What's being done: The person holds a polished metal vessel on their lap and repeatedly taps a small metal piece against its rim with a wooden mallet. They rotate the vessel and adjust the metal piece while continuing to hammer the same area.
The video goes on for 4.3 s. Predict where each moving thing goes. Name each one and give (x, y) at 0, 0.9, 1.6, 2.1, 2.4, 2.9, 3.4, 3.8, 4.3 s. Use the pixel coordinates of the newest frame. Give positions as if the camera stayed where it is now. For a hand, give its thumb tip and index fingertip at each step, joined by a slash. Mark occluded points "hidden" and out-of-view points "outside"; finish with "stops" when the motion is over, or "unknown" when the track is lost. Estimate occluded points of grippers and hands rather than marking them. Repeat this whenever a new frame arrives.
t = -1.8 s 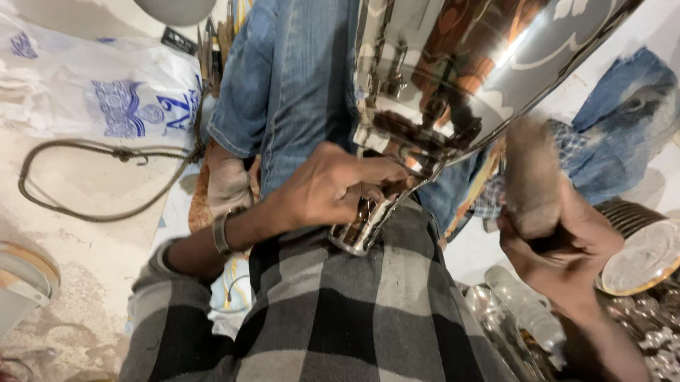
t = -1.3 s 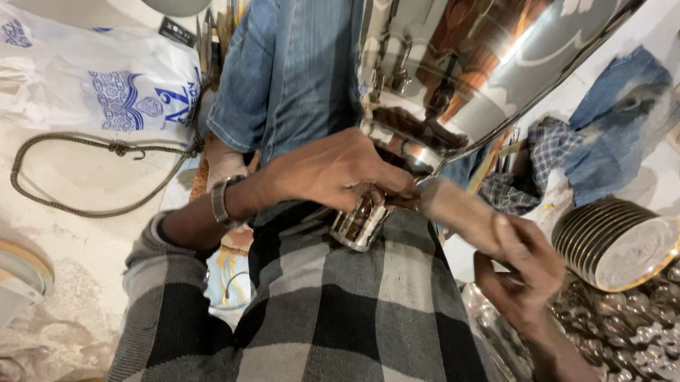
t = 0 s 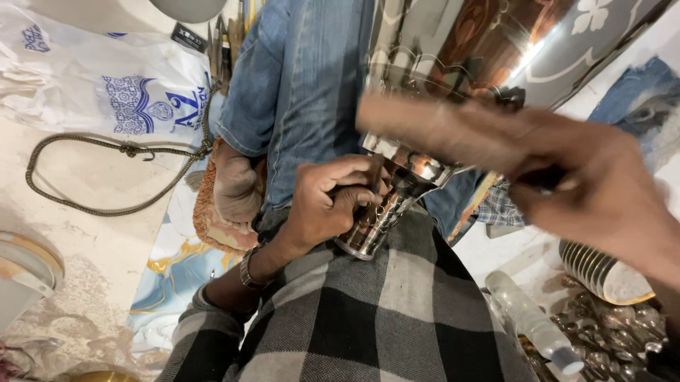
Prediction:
wooden stick mallet: (452, 136) (437, 129) (476, 215) (511, 285) (518, 315) (486, 222) (498, 151) (453, 140) (445, 168)
small metal chisel: (376, 173) (381, 179) (393, 199) (406, 227) (396, 235) (390, 205) (377, 187) (363, 174) (340, 168)
large polished metal vase: (483, 58) (481, 57) (472, 72) (471, 78) (470, 69) (466, 72) (470, 58) stops
left hand: (356, 186)/(380, 166) (357, 187)/(382, 168) (368, 204)/(405, 183) (376, 209)/(415, 219) (370, 220)/(410, 238) (357, 213)/(399, 192) (350, 195)/(379, 174) (349, 190)/(366, 168) (346, 175)/(350, 151)
right hand: (516, 191)/(488, 141) (493, 201)/(468, 129) (508, 256)/(511, 222) (484, 280)/(497, 281) (473, 292)/(494, 280) (507, 267)/(516, 230) (514, 216)/(514, 150) (526, 192)/(502, 159) (537, 186)/(462, 152)

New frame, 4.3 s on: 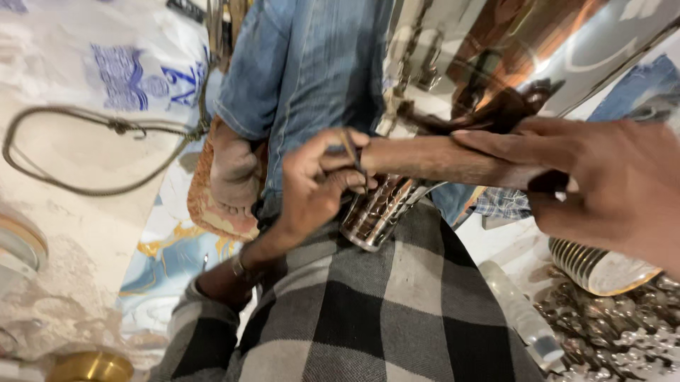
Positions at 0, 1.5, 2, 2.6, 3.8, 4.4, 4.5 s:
wooden stick mallet: (462, 161) (497, 219) (526, 288) (477, 266) (510, 209) (520, 260) (519, 254)
small metal chisel: (354, 157) (407, 197) (402, 219) hidden (424, 166) (422, 200) (420, 199)
large polished metal vase: (499, 48) (491, 64) (487, 62) (494, 57) (499, 50) stops
left hand: (359, 164)/(365, 140) (377, 210)/(413, 185) (356, 205)/(418, 208) (391, 209)/(434, 223) (389, 168)/(439, 153) (407, 197)/(435, 201) (398, 187)/(434, 195)
right hand: (557, 183)/(480, 145) (507, 263)/(509, 220) (492, 276)/(509, 261) (486, 280)/(506, 268) (533, 250)/(552, 221) (506, 259)/(544, 262) (510, 250)/(533, 247)

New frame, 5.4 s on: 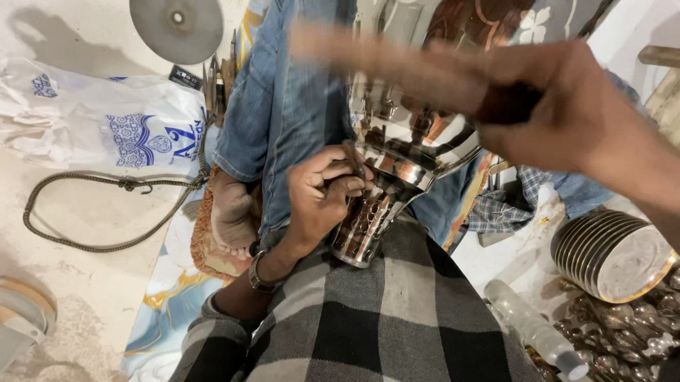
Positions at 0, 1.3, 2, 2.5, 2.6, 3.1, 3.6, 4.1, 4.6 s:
wooden stick mallet: (414, 69) (540, 142) (506, 146) (509, 153) (506, 155) (513, 160) (506, 158) (507, 164) (506, 165)
small metal chisel: (354, 162) (328, 166) (350, 156) (354, 154) (353, 152) (349, 137) (346, 136) (343, 136) (390, 172)
large polished metal vase: (446, 69) (456, 34) (462, 24) (467, 29) (467, 30) (481, 32) (474, 31) (479, 36) (481, 37)
left hand: (355, 172)/(360, 155) (334, 183)/(332, 164) (372, 166)/(367, 145) (382, 159)/(377, 139) (377, 157)/(373, 136) (389, 142)/(390, 142) (318, 71)/(318, 76) (373, 127)/(372, 125) (404, 158)/(405, 151)
right hand: (488, 114)/(451, 85) (503, 142)/(507, 145) (517, 128)/(495, 125) (531, 134)/(496, 124) (529, 134)/(496, 125) (533, 141)/(501, 132) (531, 141)/(503, 126) (522, 141)/(497, 139) (515, 147)/(496, 141)

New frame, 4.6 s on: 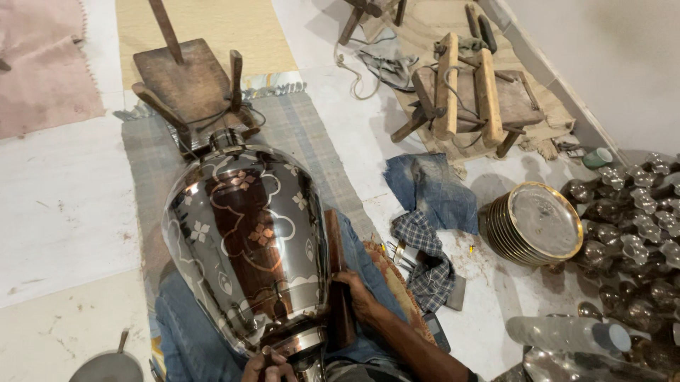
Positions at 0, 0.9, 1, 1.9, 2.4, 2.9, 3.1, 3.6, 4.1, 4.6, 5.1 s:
wooden stick mallet: (337, 278) (335, 273) (336, 270) (333, 273) (333, 274) (349, 267) (328, 286) (304, 311) (327, 313) (340, 312) (365, 302)
small metal chisel: (270, 358) (270, 346) (267, 346) (259, 351) (263, 373) (262, 362) (265, 361) (292, 346) (303, 341) (313, 337) (322, 333)
large polished metal vase: (248, 250) (246, 247) (246, 243) (245, 245) (245, 246) (247, 261) (248, 263) (255, 267) (262, 258) (265, 265) (265, 264)
left hand: (268, 341)/(271, 334) (279, 337)/(288, 332) (273, 329)/(280, 325) (268, 330)/(264, 325) (281, 354)/(268, 339) (277, 365)/(267, 355) (279, 360)/(267, 347) (289, 365)/(283, 342) (299, 369)/(292, 344) (309, 372)/(304, 336) (303, 369)/(317, 323)
right hand: (327, 267)/(318, 273) (325, 265)/(315, 262) (324, 262)/(315, 255) (314, 279)/(309, 265) (309, 285)/(308, 269) (350, 309)/(348, 298) (344, 325)/(338, 290) (350, 326)/(325, 296) (371, 304)/(343, 295) (388, 320)/(355, 297) (391, 334)/(374, 294)

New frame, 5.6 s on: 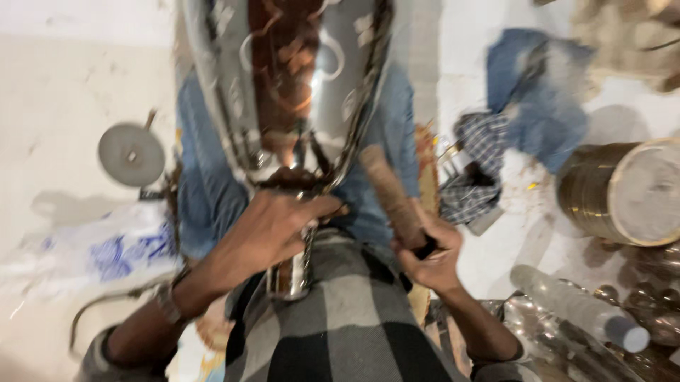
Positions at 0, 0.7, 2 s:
wooden stick mallet: (395, 202) (382, 171) (298, 182)
small metal chisel: (336, 213) (318, 205) (289, 222)
left hand: (302, 234)/(336, 203) (297, 237)/(316, 190) (282, 230)/(276, 210)
right hand: (399, 244)/(411, 201) (405, 217)/(401, 194) (372, 198)/(332, 168)

